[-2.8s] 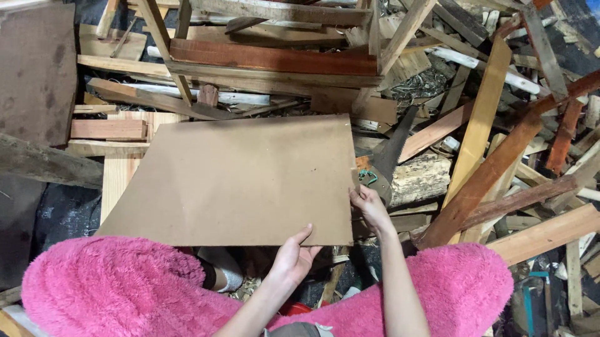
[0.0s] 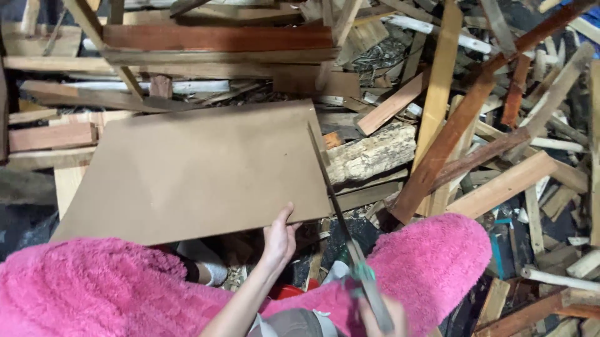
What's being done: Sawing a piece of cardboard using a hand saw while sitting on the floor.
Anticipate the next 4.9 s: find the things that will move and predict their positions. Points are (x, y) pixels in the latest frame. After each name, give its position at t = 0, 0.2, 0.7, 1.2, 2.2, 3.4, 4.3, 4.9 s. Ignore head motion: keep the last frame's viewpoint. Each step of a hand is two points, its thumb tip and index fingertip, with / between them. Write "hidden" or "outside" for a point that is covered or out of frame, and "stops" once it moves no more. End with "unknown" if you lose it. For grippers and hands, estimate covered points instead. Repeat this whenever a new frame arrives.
brown cardboard sheet: (202, 171) (213, 173) (208, 169) (209, 169) (215, 158) (196, 158) (172, 160) (183, 162)
hand saw with green string on the handle: (345, 229) (333, 182) (346, 214) (339, 204) (339, 222) (339, 241) (329, 211) (334, 220)
left hand: (293, 207)/(290, 203) (294, 209)/(292, 202) (292, 202)/(296, 198) (291, 196)/(292, 190) (287, 183)/(291, 180) (270, 182)/(273, 180) (262, 178)/(264, 173) (262, 189)/(269, 183)
right hand: (359, 284)/(352, 288) (347, 226)/(343, 236) (359, 280)/(354, 295) (345, 272)/(339, 281) (366, 325)/(361, 331) (354, 315)/(351, 320) (354, 285)/(350, 295) (375, 301)/(369, 308)

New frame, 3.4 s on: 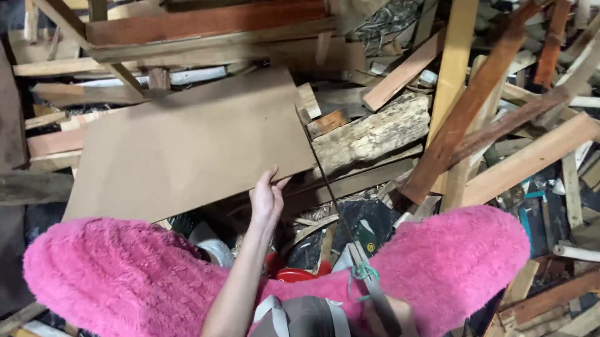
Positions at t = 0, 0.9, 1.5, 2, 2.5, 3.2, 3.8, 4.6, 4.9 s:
brown cardboard sheet: (192, 150) (168, 154) (179, 155) (198, 162) (195, 168) (200, 166) (200, 165) (201, 163) (209, 157)
hand saw with green string on the handle: (345, 229) (333, 199) (339, 208) (389, 134) (358, 115) (358, 115) (361, 112) (356, 111) (355, 109)
left hand: (271, 170)/(275, 167) (263, 167)/(265, 161) (263, 178)/(270, 171) (273, 192)/(274, 190) (277, 205)/(282, 198) (279, 207)/(287, 201) (269, 193)/(272, 189) (283, 190)/(284, 190) (313, 208)/(308, 206)
right hand: (364, 304)/(361, 308) (363, 273)/(359, 284) (385, 291)/(379, 297) (373, 164)/(377, 163) (325, 147)/(318, 152) (315, 149)/(313, 141) (342, 164)/(340, 162) (325, 163)/(336, 150) (328, 161)/(336, 144)

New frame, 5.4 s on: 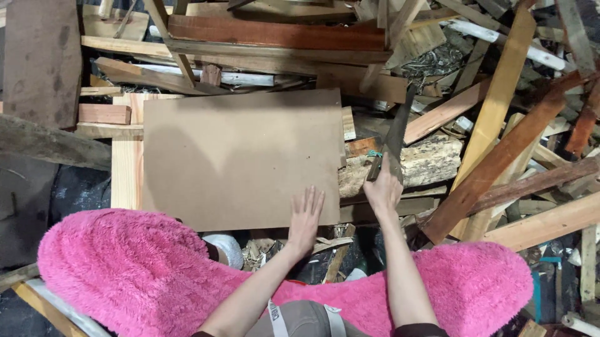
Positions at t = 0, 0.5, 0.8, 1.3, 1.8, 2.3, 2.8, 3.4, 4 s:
brown cardboard sheet: (242, 160) (238, 156) (237, 139) (214, 123) (183, 110) (218, 147) (218, 143) stops
hand saw with green string on the handle: (392, 145) (393, 142) (393, 141) (393, 140) (402, 140) (388, 154) (409, 212) (359, 251) (374, 227)
left hand: (309, 219)/(324, 193) (309, 207)/(327, 181) (307, 164)/(328, 142) (322, 124)/(327, 125) (274, 121)/(282, 117) (279, 173)/(299, 157) (304, 174)/(306, 164) (312, 159)/(309, 158) (312, 159)/(309, 159)
right hand: (369, 176)/(383, 156) (373, 181)/(390, 158) (373, 176)/(389, 155) (367, 175)/(384, 154) (392, 169)/(403, 153) (365, 204)/(377, 177) (403, 283)/(415, 262) (377, 313)/(420, 305) (388, 294)/(391, 266)

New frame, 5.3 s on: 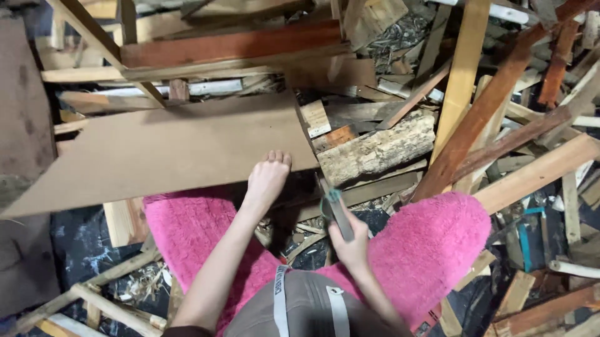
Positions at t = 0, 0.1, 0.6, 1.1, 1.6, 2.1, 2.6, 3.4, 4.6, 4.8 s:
brown cardboard sheet: (178, 152) (184, 153) (176, 152) (176, 153) (205, 181) (192, 191) (194, 187) (201, 179) (210, 148) (211, 152)
hand saw with green string on the handle: (323, 183) (327, 185) (343, 212) (359, 236) (373, 155) (347, 140) stops
left hand: (282, 164)/(281, 156) (282, 165)/(283, 157) (281, 160)/(280, 158) (281, 158)/(281, 157) (252, 228)/(274, 203) (278, 248)/(283, 224) (280, 252)/(283, 227) (239, 211)/(257, 204) (327, 134)/(325, 116) (329, 137)/(331, 120)
right hand: (335, 228)/(338, 200) (336, 229)/(340, 201) (354, 261)/(354, 233) (395, 302)/(394, 271) (336, 187)/(348, 165) (329, 195)/(321, 199) (324, 199)/(322, 198) (333, 186)/(347, 157) (378, 142)/(372, 136) (383, 144)/(374, 139)

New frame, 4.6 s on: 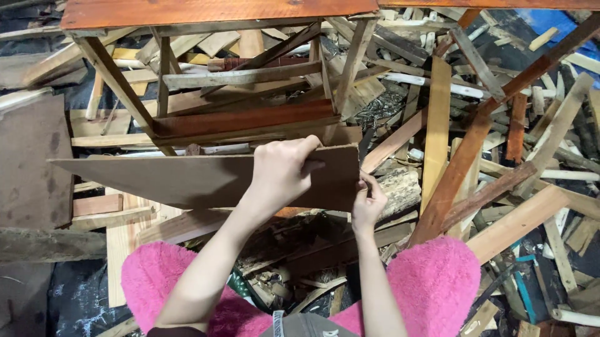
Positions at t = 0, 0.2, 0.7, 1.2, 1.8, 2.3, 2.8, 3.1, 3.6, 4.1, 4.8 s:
brown cardboard sheet: (220, 180) (221, 182) (239, 201) (218, 220) (228, 218) (210, 214) (234, 217) (232, 221) (232, 228) (237, 237) (230, 237)
hand saw with green string on the handle: (366, 142) (366, 142) (366, 142) (366, 142) (333, 177) (363, 185) (323, 215) (310, 211) (297, 188) (312, 209) (301, 204)
left hand: (316, 167)/(315, 152) (318, 169)/(319, 155) (301, 194)/(314, 183) (304, 261)/(306, 236) (295, 260)/(304, 240) (286, 252)/(291, 234) (323, 263)/(312, 245) (287, 199)/(280, 191) (291, 165)/(285, 160) (301, 164)/(298, 179) (293, 164)/(292, 175)
right hand: (362, 178)/(356, 173) (366, 179)/(358, 175) (355, 173)/(362, 162) (333, 214)/(333, 206) (324, 232)/(322, 219) (378, 224)/(379, 230) (357, 282)/(355, 283) (342, 268)/(340, 276) (333, 270)/(330, 274) (338, 302)/(340, 296) (329, 296)/(329, 298)

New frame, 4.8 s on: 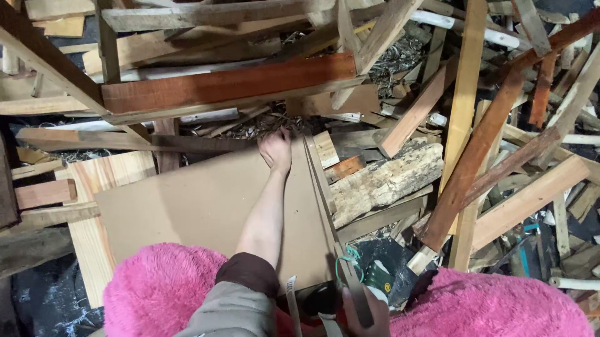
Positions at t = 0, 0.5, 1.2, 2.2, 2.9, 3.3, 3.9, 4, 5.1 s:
hand saw with green string on the handle: (336, 239) (322, 201) (340, 214) (328, 226) (322, 230) (325, 219) (311, 200) (307, 187) (328, 215)
right hand: (345, 293)/(344, 294) (332, 243)/(334, 253) (363, 270)/(359, 280) (344, 279)/(345, 281) (333, 282)/(334, 278) (332, 273)/(331, 271) (313, 249)/(312, 242) (310, 238)/(309, 234) (346, 276)/(343, 274)

